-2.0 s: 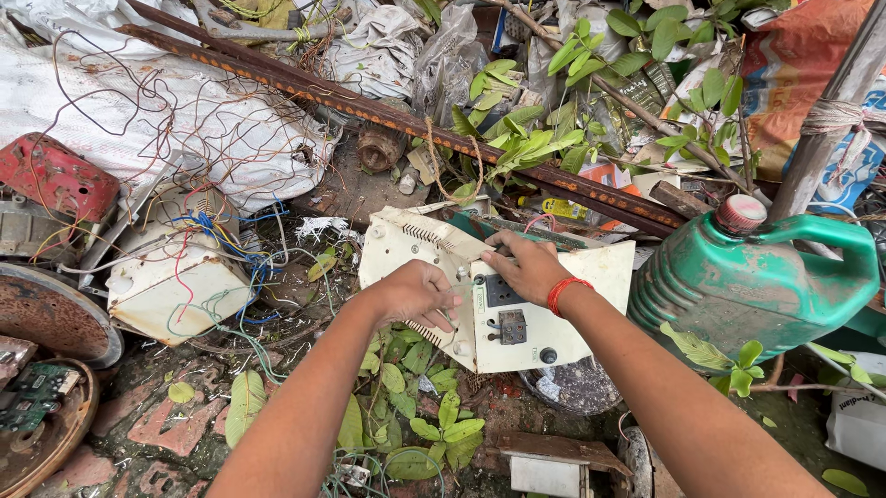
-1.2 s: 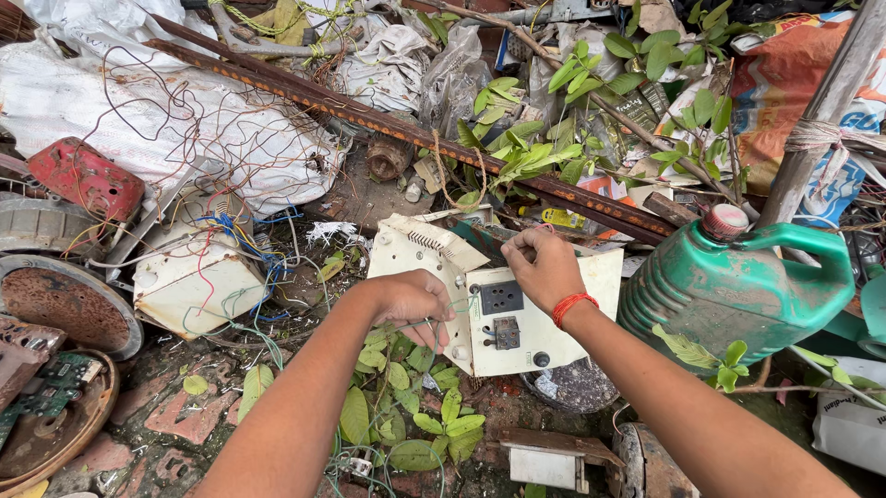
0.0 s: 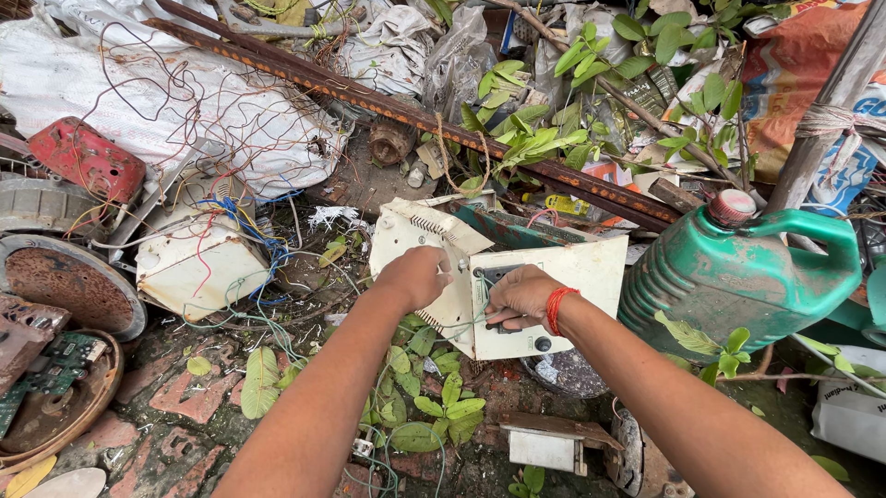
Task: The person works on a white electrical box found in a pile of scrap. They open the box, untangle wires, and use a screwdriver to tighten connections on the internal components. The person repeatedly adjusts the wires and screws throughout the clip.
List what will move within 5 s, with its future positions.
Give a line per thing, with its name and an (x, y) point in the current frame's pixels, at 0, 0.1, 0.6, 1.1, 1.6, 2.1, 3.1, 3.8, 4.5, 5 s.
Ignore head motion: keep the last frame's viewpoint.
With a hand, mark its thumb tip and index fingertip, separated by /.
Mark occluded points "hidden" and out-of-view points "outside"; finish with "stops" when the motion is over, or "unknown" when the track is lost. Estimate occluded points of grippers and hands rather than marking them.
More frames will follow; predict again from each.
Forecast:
white electrical box with socket: (491, 279) (491, 279) (491, 280) (490, 277) (490, 277) (497, 274) (504, 273) (506, 287) (509, 277) (516, 285)
long thin green wire: (464, 325) (464, 325) (471, 330) (490, 322) (497, 325) (499, 371) (571, 293) (495, 305) (527, 314) (502, 307)
left hand: (451, 282)/(444, 273) (451, 279)/(452, 256) (468, 298)/(486, 276) (474, 335)/(472, 342) (490, 349)/(477, 358) (475, 279)/(473, 251) (500, 261)/(500, 239) (509, 259)/(505, 238) (533, 245)/(516, 241) (537, 248)/(510, 240)
right hand: (490, 304)/(490, 303) (489, 311)/(488, 306) (498, 302)/(502, 307) (507, 291)/(508, 296) (514, 296)/(511, 301) (535, 333)/(547, 355) (612, 256)/(576, 266) (547, 217)/(556, 298) (546, 227)/(564, 271) (525, 219)/(518, 231)

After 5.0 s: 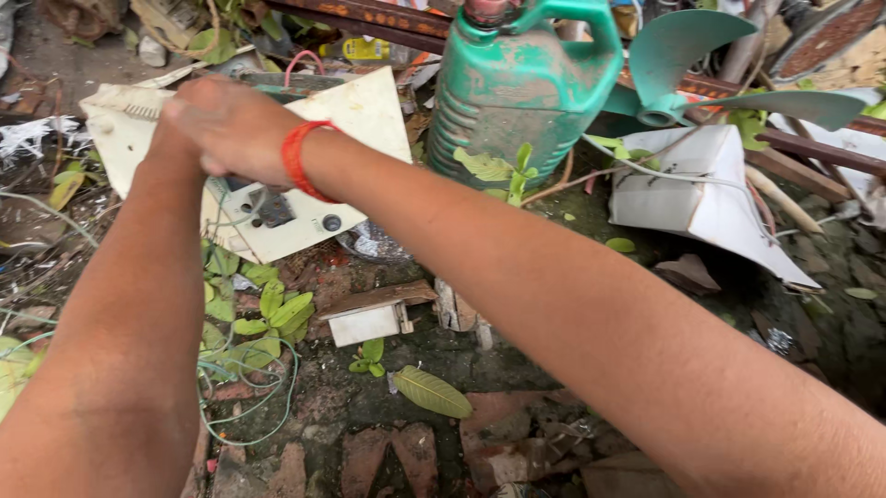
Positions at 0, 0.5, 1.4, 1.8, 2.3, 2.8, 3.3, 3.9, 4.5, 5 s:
white electrical box with socket: (260, 187) (260, 159) (233, 187) (225, 163) (232, 155) (236, 153) (237, 168) (225, 170) (231, 172) (233, 172)
long thin green wire: (228, 221) (235, 206) (263, 195) (182, 233) (154, 216) (200, 217) (204, 226) (192, 226) (184, 226) (216, 230)
left hand: (268, 133)/(230, 131) (275, 122)/(236, 132) (236, 187)/(228, 147) (201, 167)/(220, 129) (236, 176)/(220, 140) (231, 170)/(223, 140) (236, 171)/(219, 144) (234, 174)/(216, 144) (239, 175)/(223, 139) (233, 175)/(218, 145)
right hand: (158, 96)/(178, 117) (241, 86)/(329, 168) (299, 100)/(276, 45) (173, 172)/(206, 138) (117, 248)/(215, 182) (216, 212)/(219, 203) (268, 209)/(261, 227) (256, 230)/(244, 206) (145, 235)/(166, 283) (260, 252)/(272, 269)

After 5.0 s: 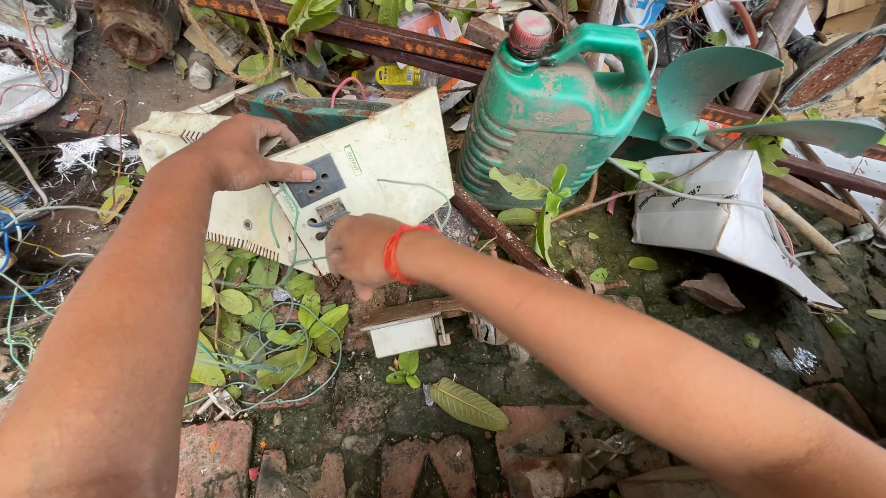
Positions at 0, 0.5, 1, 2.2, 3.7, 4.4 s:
white electrical box with socket: (307, 180) (300, 181) (309, 180) (294, 203) (297, 187) (321, 183)
long thin green wire: (298, 232) (358, 210) (360, 218) (364, 234) (348, 257) (364, 314)
left hand: (310, 183)/(294, 155) (310, 171)/(302, 152) (308, 214)/(306, 202) (329, 182)/(325, 176) (304, 159)/(317, 137) (343, 149)/(302, 161)
right hand: (336, 255)/(344, 271) (418, 176)/(436, 197) (428, 183)/(447, 201) (299, 197)/(314, 206) (331, 205)/(337, 201) (319, 233)/(318, 232)

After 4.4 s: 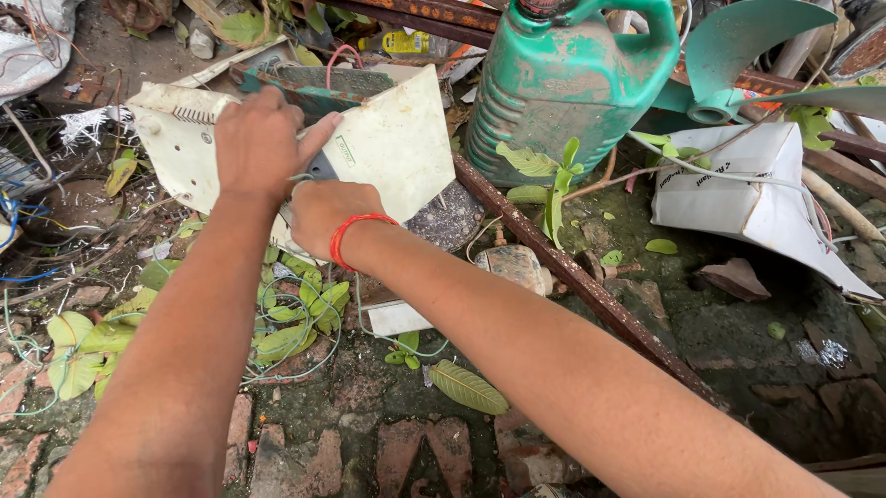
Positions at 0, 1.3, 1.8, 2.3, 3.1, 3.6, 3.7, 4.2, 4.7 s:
long thin green wire: (357, 297) (321, 333) (317, 329) (304, 193) (301, 197) (303, 205) (298, 205) (301, 203) (308, 201)
left hand: (333, 122)/(291, 135) (297, 104)/(275, 142) (295, 95)/(274, 139) (301, 93)/(276, 136) (321, 102)/(283, 138) (333, 117)/(288, 145) stops
right hand: (308, 213)/(309, 211) (303, 228)/(303, 233) (301, 234)/(303, 241) (300, 235)/(302, 236) (312, 229)/(322, 225) (287, 213)/(318, 242) (291, 215)/(323, 247) (291, 255)/(301, 238) (309, 261)/(310, 246)

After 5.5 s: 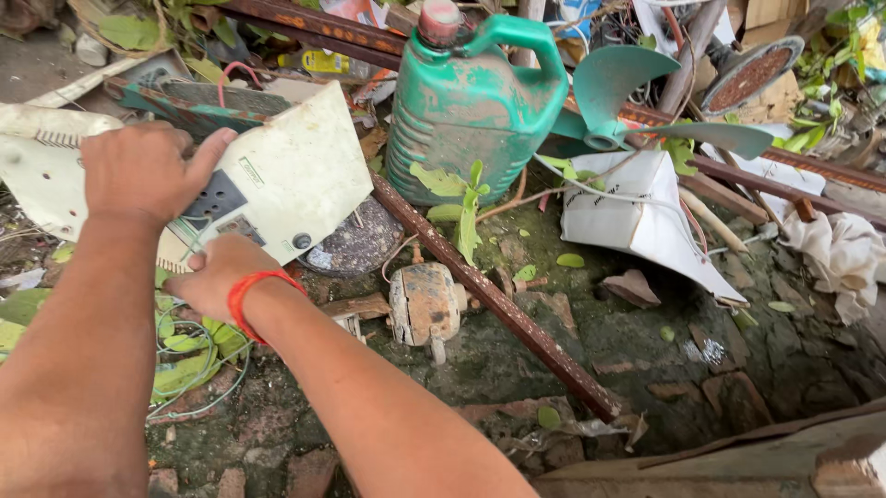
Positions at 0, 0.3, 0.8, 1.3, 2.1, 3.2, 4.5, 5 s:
white electrical box with socket: (215, 177) (187, 183) (169, 204) (147, 197) (171, 216) (155, 179) (132, 197) (125, 185)
long thin green wire: (191, 238) (177, 235) (228, 242) (154, 230) (154, 230) (154, 230) (120, 251) (152, 236)
left hand: (229, 135)/(178, 167) (215, 141)/(156, 171) (171, 244)/(188, 199) (147, 140)/(160, 180) (183, 160)/(164, 190) (125, 136)/(123, 104) (160, 211)/(139, 163) (171, 203)/(179, 181)
right hand: (171, 292)/(200, 285) (190, 254)/(224, 263) (216, 233)/(220, 219) (271, 95)/(292, 131) (281, 215)/(248, 159) (277, 177)/(227, 92) (159, 161)/(165, 157) (187, 165)/(216, 169)

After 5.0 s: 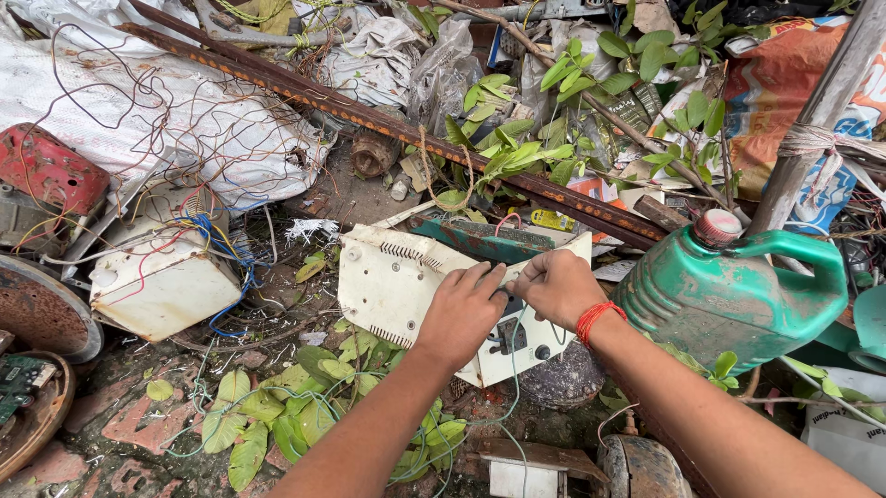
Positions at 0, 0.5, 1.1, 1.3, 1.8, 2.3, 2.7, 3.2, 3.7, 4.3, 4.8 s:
long thin green wire: (512, 339) (520, 326) (441, 375) (461, 384) (513, 333) (456, 330) (516, 335) (477, 330) (461, 346) (462, 331) (469, 341)
left hand: (487, 311)/(497, 296) (476, 322)/(466, 321) (480, 278)/(470, 280) (480, 277)/(470, 278) (481, 277)/(474, 275) (481, 278)/(474, 272) (483, 275)/(476, 270) (484, 271)/(478, 265) stops
right hand: (511, 288)/(525, 295) (513, 297)/(533, 301) (430, 339)/(443, 352) (450, 354)/(461, 366) (510, 298)/(525, 298) (443, 359)/(458, 368) (511, 293)/(527, 303) (472, 352)/(487, 365) (452, 336)/(473, 341) (452, 351)/(473, 355) (455, 313)/(472, 325)

